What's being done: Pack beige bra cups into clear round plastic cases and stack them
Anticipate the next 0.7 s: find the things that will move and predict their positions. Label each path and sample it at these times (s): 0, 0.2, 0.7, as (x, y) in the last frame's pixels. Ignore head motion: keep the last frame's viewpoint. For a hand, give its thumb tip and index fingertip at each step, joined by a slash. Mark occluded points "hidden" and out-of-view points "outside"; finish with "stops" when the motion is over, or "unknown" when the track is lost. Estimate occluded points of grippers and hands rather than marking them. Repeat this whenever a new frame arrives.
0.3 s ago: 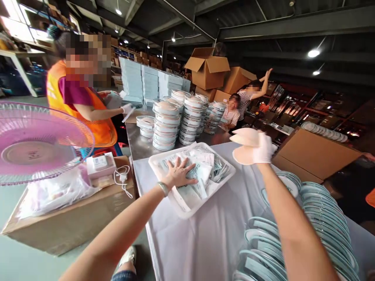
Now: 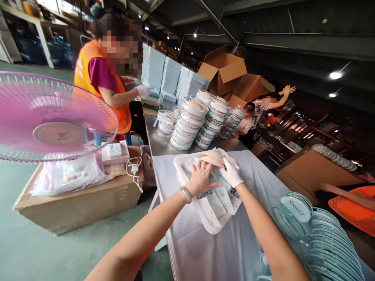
beige bra cups: (214, 158) (215, 162) (90, 187)
left hand: (222, 185)/(213, 167) (212, 170)/(208, 168) outside
right hand: (219, 168)/(221, 157) (223, 170)/(224, 161) (53, 209)/(99, 194)

